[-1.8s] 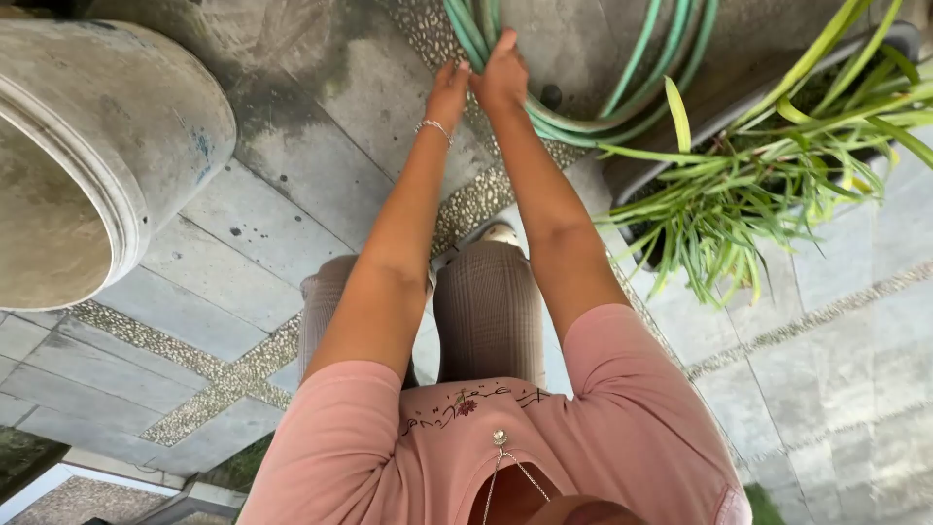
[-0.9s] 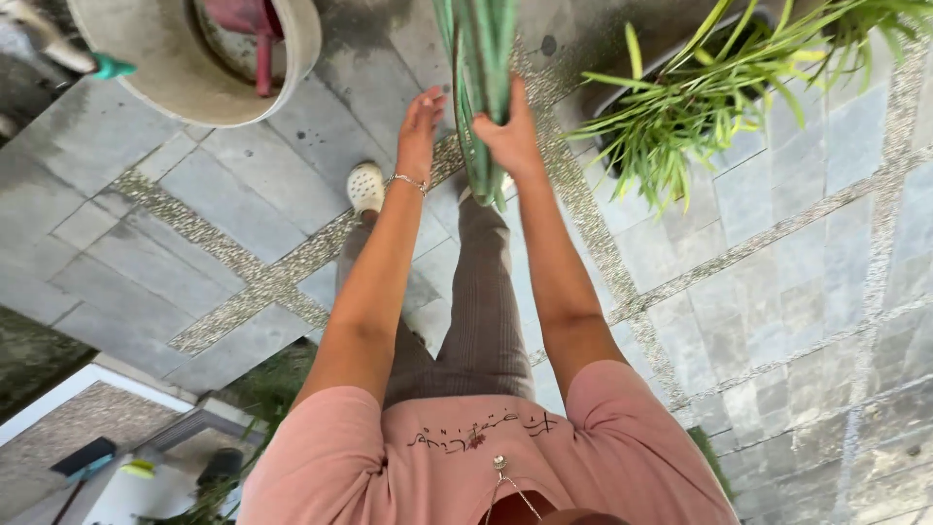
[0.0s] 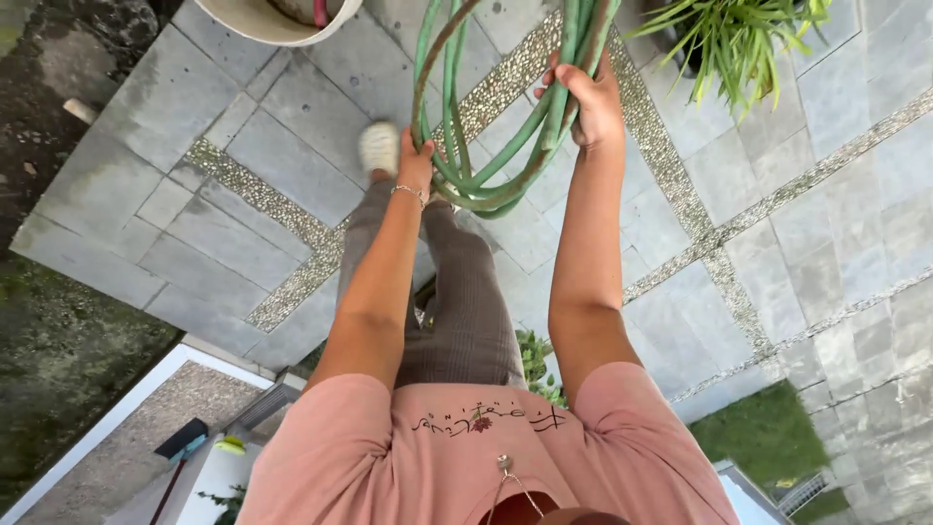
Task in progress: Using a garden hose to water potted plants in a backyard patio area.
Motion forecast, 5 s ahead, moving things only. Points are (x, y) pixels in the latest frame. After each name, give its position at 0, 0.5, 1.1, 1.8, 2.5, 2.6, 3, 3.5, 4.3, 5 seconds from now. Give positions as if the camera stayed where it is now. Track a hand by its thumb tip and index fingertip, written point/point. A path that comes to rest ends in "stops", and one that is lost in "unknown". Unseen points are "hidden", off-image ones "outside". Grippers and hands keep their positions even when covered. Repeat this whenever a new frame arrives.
green garden hose: (510, 102) (493, 125) (475, 147) (453, 140) (447, 146) (435, 136) (418, 127) (404, 117) (438, 120) (442, 127)
left hand: (432, 140)/(422, 121) (411, 142)/(394, 110) (380, 109)/(371, 82) (330, 110)/(335, 89) (362, 155)/(370, 139) (327, 123)/(334, 95) (288, 64)/(304, 52) (273, 44)/(282, 31) unknown
right hand: (561, 71)/(572, 35) (551, 115)/(584, 97) (545, 164)/(587, 135) (506, 146)/(519, 118) (399, 37)/(393, 43) (368, 50)/(359, 40) (313, 129)/(319, 105) (281, 47)/(284, 39) (277, 32)/(290, 11) (287, 27)/(285, 20)

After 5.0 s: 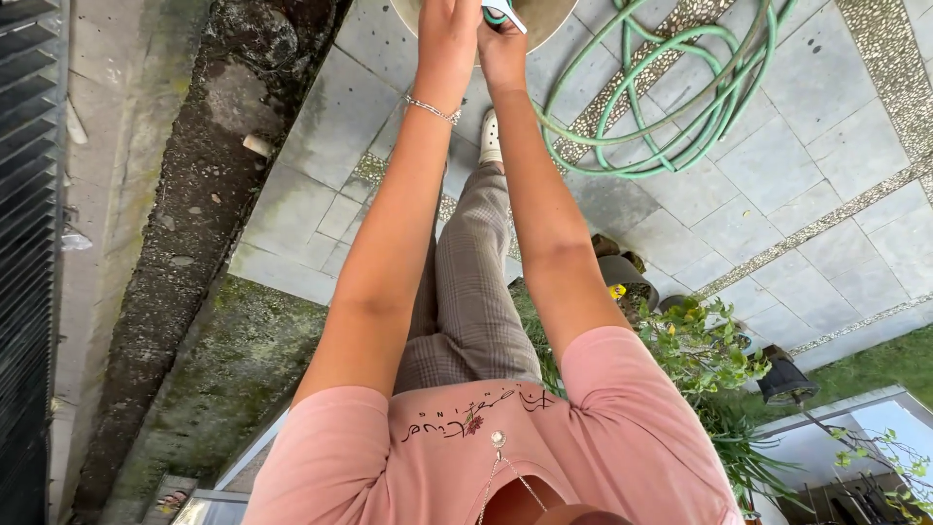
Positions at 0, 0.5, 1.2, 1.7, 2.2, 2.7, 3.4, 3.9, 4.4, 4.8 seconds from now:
green garden hose: (663, 90) (674, 89) (676, 89) (684, 83) (677, 82) (668, 82) (675, 90) (679, 85) (687, 84) (672, 76)
left hand: outside/(467, 13) outside outside outside (503, 38)/outside (500, 21)/outside (488, 16)/outside (498, 15)/outside (496, 19)/outside (498, 24)/outside
right hand: (475, 11)/(472, 4) (470, 8)/outside (469, 9)/(470, 13) (470, 18)/(480, 22) (477, 5)/(479, 6) (468, 16)/(468, 20) (475, 5)/(492, 18) (470, 10)/(477, 13) (478, 35)/(484, 29) (474, 6)/outside

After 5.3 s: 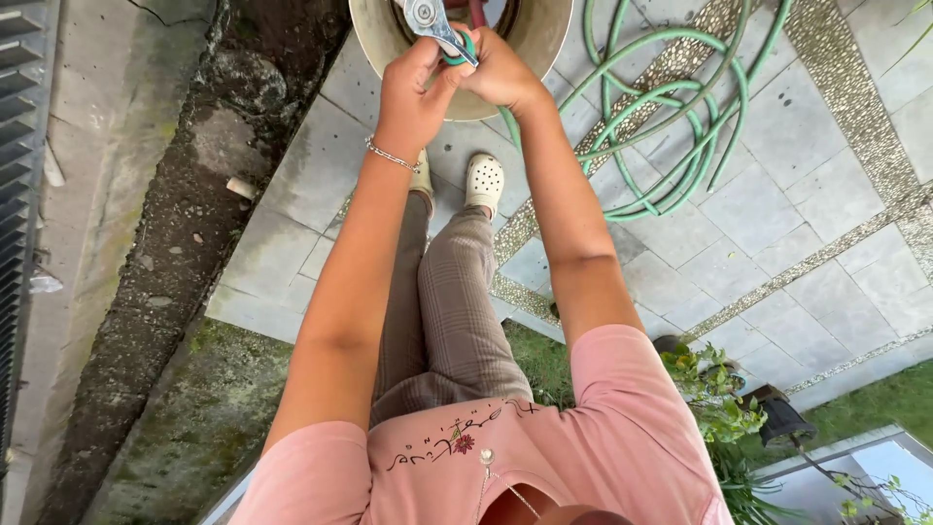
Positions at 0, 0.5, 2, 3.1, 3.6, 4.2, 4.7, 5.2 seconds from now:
green garden hose: (659, 124) (650, 124) (650, 130) (688, 144) (688, 144) (688, 144) (698, 194) (668, 177)
left hand: (470, 63)/(469, 38) (482, 73)/(473, 27) (424, 6)/(447, 11) (434, 45)/(444, 10) (440, 44)/(439, 5) (441, 77)/(433, 42) (553, 164)/(558, 154) (583, 143)/(585, 134)
right hand: (444, 69)/(442, 52) (456, 66)/(460, 43) (463, 68)/(472, 23) (496, 7)/(492, 31) unknown

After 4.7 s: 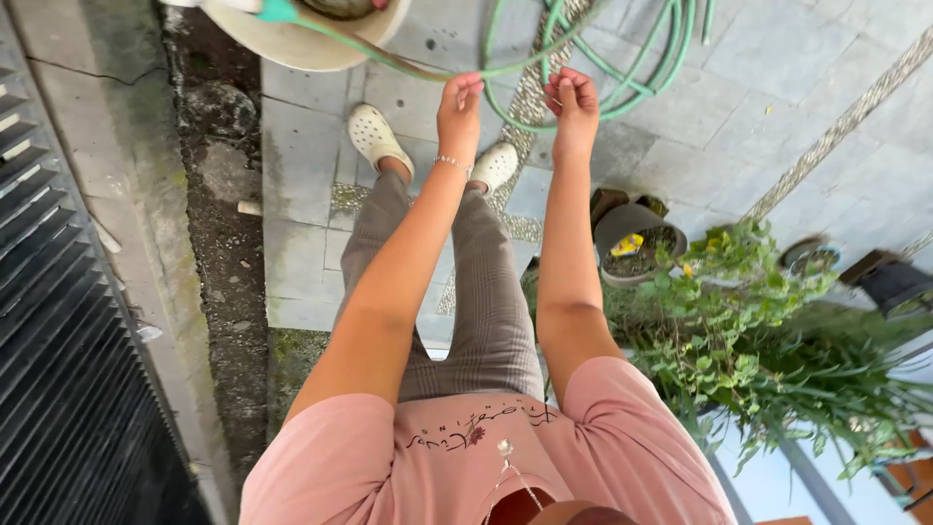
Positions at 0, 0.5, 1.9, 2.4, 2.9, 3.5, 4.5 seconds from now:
green garden hose: (583, 61) (608, 56) (629, 59) (590, 71) (592, 66) (690, 79) (835, 137)
left hand: (473, 90)/(475, 77) (529, 56)/(528, 46) (575, 82)/(579, 74) (531, 45)/(524, 40) (515, 36)/(507, 31) (621, 51)/(613, 36) (795, 143)/(817, 116)
right hand: (564, 79)/(560, 73) (577, 52)/(576, 48) (581, 53)/(579, 48) (478, 59)/(487, 47) (480, 28)/(483, 20) (655, 74)/(660, 69) (918, 113)/(906, 91)

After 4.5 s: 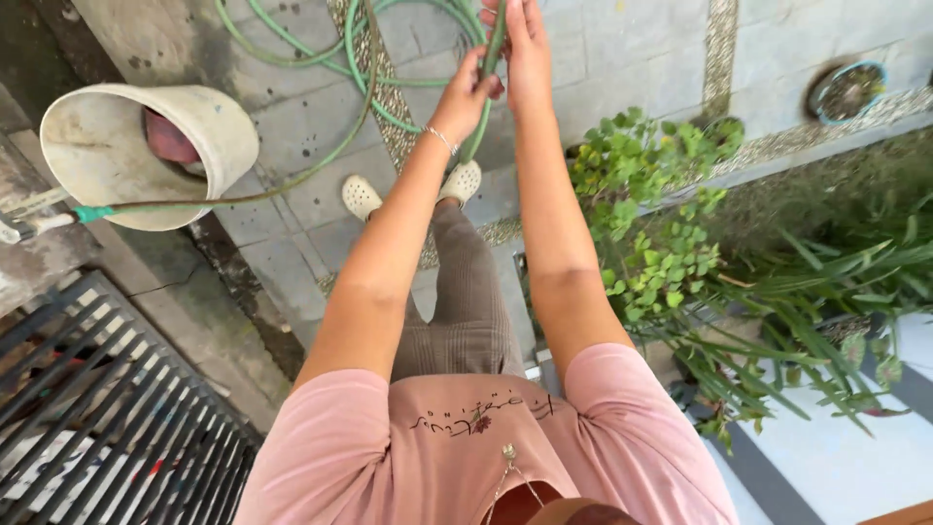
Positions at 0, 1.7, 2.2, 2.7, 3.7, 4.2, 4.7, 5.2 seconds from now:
green garden hose: (415, 80) outside outside outside outside outside (488, 26) (532, 1)
right hand: (519, 1)/outside outside outside outside outside outside outside/(462, 17) outside

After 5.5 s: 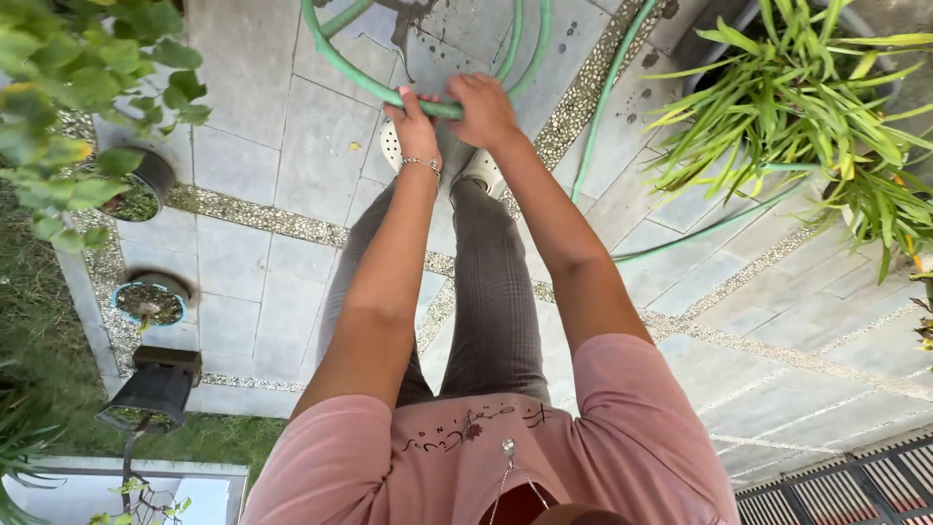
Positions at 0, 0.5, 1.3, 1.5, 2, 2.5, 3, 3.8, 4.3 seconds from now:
green garden hose: (434, 95) (459, 123) (453, 137) (459, 164) (424, 237) (381, 307) (337, 325) (273, 365) (303, 296)
left hand: (404, 86)/(402, 85) (412, 107)/(403, 90) (402, 147)/(403, 152) (416, 183)/(377, 186) (438, 312)/(439, 307) (299, 355)/(327, 366) (278, 273)/(255, 256) (293, 401)/(288, 391) (244, 341)/(246, 356)
right hand: (449, 121)/(451, 90) (460, 156)/(468, 140) (517, 198)/(528, 178) (505, 226)/(510, 226) (480, 281)/(505, 262) (423, 298)/(461, 296) (455, 363)/(445, 340) (360, 352)/(360, 324) (355, 241)/(363, 231)

